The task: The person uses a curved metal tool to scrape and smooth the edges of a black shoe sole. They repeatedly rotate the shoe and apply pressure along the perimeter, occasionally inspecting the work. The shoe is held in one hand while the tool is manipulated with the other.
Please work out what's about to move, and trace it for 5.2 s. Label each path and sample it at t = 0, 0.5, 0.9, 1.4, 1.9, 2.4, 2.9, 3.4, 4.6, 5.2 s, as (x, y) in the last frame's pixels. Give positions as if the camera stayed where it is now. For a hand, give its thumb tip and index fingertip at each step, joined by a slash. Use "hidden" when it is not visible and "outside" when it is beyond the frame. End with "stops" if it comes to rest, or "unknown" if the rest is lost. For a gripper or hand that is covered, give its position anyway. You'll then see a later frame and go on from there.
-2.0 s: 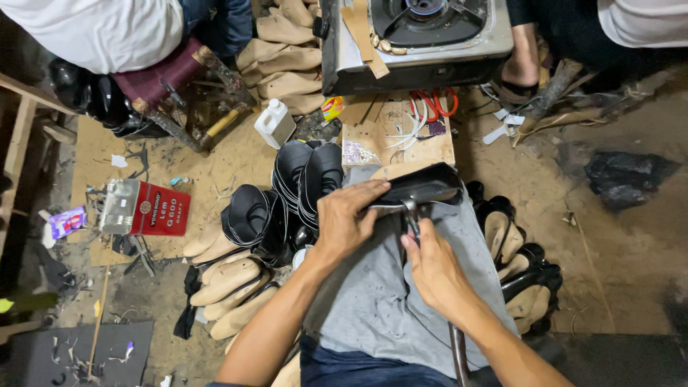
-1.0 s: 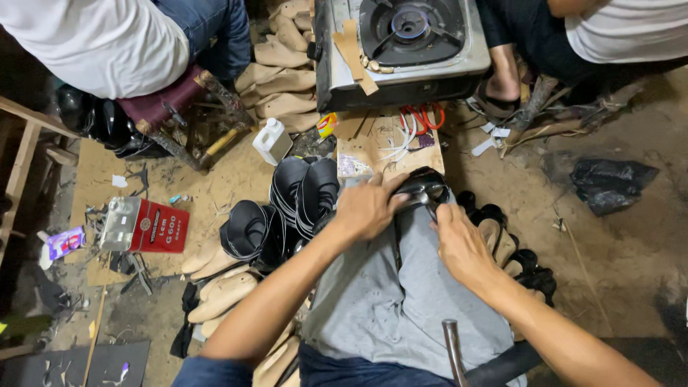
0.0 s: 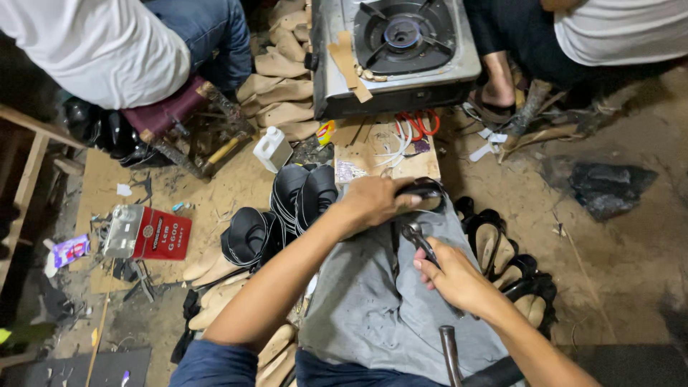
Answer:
black shoe on a last: (419, 193) (410, 205) (407, 204) (408, 204) (407, 202) (407, 201) (406, 199) (406, 199) (410, 200) (411, 217)
metal lasting pincers: (421, 244) (412, 265) (398, 247) (391, 244) (387, 242) (390, 240) (392, 238) (394, 235) (395, 316) (415, 327)
cobbler's hammer with black handle: (451, 359) (451, 359) (451, 359) (451, 359) (451, 359) (451, 359) (451, 359) (451, 359) (451, 359) (485, 376)
left hand: (417, 202)/(409, 181) (372, 248)/(379, 207) (375, 244)/(380, 204) (374, 244)/(381, 202) (370, 243)/(379, 202) (369, 227)/(374, 200) (372, 223)/(375, 196) (376, 220)/(377, 193) (385, 216)/(375, 197) (380, 252)/(377, 215)
right hand: (416, 262)/(422, 262) (399, 270)/(388, 265) (396, 266)/(399, 257) (395, 266)/(406, 256) (405, 266)/(407, 261) (411, 261)/(408, 255) (406, 255)/(408, 250) (407, 257)/(408, 248) (405, 340)/(400, 315) (527, 386)/(510, 373)

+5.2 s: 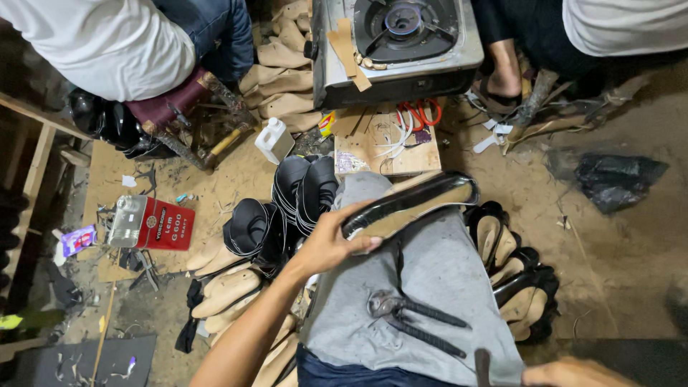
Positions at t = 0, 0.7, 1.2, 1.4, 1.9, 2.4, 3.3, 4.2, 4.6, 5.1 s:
black shoe on a last: (411, 207) (429, 213) (428, 209) (430, 210) (423, 214) (415, 216) (421, 215) (427, 216) (412, 228) (420, 235)
cobbler's hammer with black handle: (484, 368) (480, 276) (407, 264) (394, 274) (466, 260) (484, 226) (414, 272) (457, 367) (479, 328) (479, 328)
left hand: (379, 243)/(376, 206) (400, 246)/(397, 217) (394, 242)/(395, 215) (398, 244)/(397, 217) (394, 243)/(391, 219) (388, 245)/(388, 223) (386, 246)/(384, 222) (366, 230)/(389, 196) (365, 220)/(343, 183) (378, 214)/(385, 192)
right hand: (526, 378)/(510, 365) (449, 271)/(452, 255) (440, 269)/(430, 245) (419, 277)/(418, 261) (453, 252)/(456, 251) (465, 232)/(472, 228) (408, 276)/(423, 252) (478, 325)/(488, 315) (461, 241)/(464, 226) (435, 290)/(453, 244)

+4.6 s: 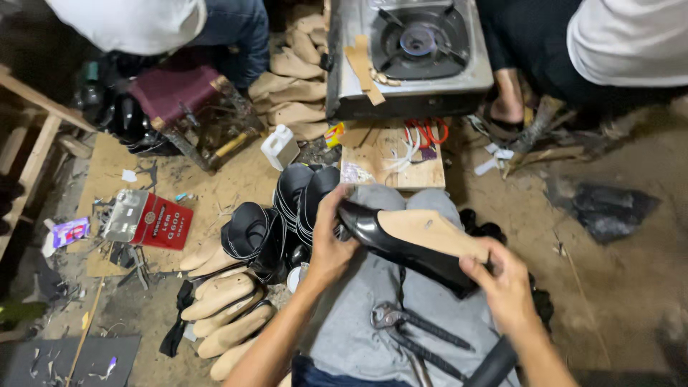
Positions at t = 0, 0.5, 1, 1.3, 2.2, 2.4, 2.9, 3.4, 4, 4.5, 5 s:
black shoe on a last: (414, 243) (421, 250) (391, 247) (396, 252) (405, 268) (403, 263) (385, 182) (386, 33) (402, 24) (392, 40) (403, 26)
left hand: (367, 231)/(349, 192) (381, 226)/(389, 205) (356, 164)/(410, 170) (360, 170)/(413, 175) (373, 221)/(403, 216) (361, 250)/(371, 242) (349, 181)/(400, 179) (386, 17)/(383, 33) (388, 32)/(398, 13) (391, 12)/(403, 24) (391, 34)/(393, 16)
right hand: (460, 259)/(464, 244) (433, 307)/(453, 262) (392, 333)/(417, 287) (396, 335)/(419, 290) (423, 289)/(429, 253) (427, 284)/(428, 244) (435, 182)/(437, 163) (411, 219)/(412, 208) (408, 220)/(407, 212) stops

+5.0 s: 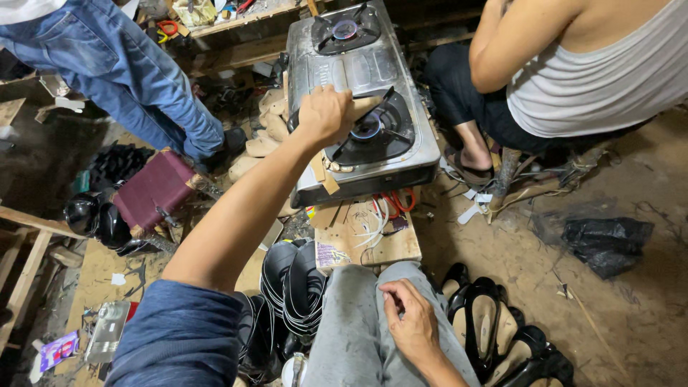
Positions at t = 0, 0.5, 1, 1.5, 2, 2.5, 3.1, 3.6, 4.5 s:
black shoe on a last: (355, 110) (346, 111) (348, 108) (364, 166) (378, 310) (372, 364) (375, 350) (351, 313) (394, 357)
left hand: (345, 118)/(344, 103) (349, 107)/(330, 101) (352, 120)/(336, 103) (341, 166)/(364, 180) (351, 271)/(370, 251) outside/(374, 316) (350, 297)/(371, 319) (302, 228)/(321, 242) (380, 285)/(406, 314)
right hand: (388, 296)/(385, 288) (387, 297)/(384, 288) (387, 296)/(384, 287) (392, 286)/(394, 273) (380, 326)/(395, 283) (380, 371)/(393, 335) (387, 357)/(395, 313) outside outside/(425, 384)

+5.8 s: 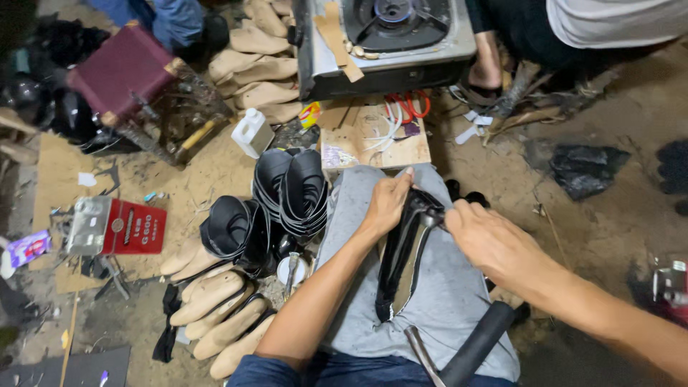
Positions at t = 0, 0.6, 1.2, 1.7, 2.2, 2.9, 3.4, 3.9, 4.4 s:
black shoe on a last: (405, 253) (408, 255) (405, 256) (408, 260) (406, 256) (403, 257) (398, 257) (382, 208) (382, 219)
metal lasting pincers: (439, 219) (435, 215) (429, 204) (432, 205) (437, 203) (439, 205) (454, 217) (413, 235) (408, 248)
left hand: (409, 172)/(413, 197) (412, 175)/(418, 200) (405, 173)/(411, 199) (409, 177)/(415, 204) (406, 174)/(412, 197) (404, 173)/(412, 198) (400, 170)/(414, 195) (360, 139)/(389, 180) (357, 158)/(384, 194)
right hand: (456, 236)/(456, 227) (472, 243)/(469, 234) (465, 223)/(460, 214) (457, 231)/(458, 225) (462, 226)/(464, 217) (457, 227)/(468, 225) (433, 226)/(450, 231) (443, 256)/(435, 243) (417, 266)/(427, 253)

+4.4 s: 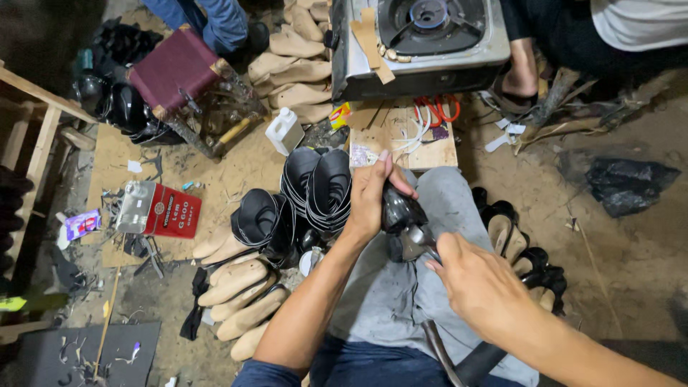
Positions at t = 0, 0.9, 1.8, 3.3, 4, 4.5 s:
black shoe on a last: (403, 218) (387, 228) (384, 235) (377, 248) stops
metal lasting pincers: (426, 243) (411, 292) (404, 258) (389, 276) (385, 284) (382, 280)
left hand: (382, 157)/(406, 194) (355, 174)/(378, 209) (351, 178)/(372, 209) (338, 204)/(357, 234) (331, 211)/(353, 239) (331, 211)/(352, 240)
right hand: (435, 267)/(446, 254) (402, 279)/(391, 281) (406, 276)/(423, 266) (392, 300)/(407, 287) (391, 311)/(401, 291) (387, 306)/(398, 294)

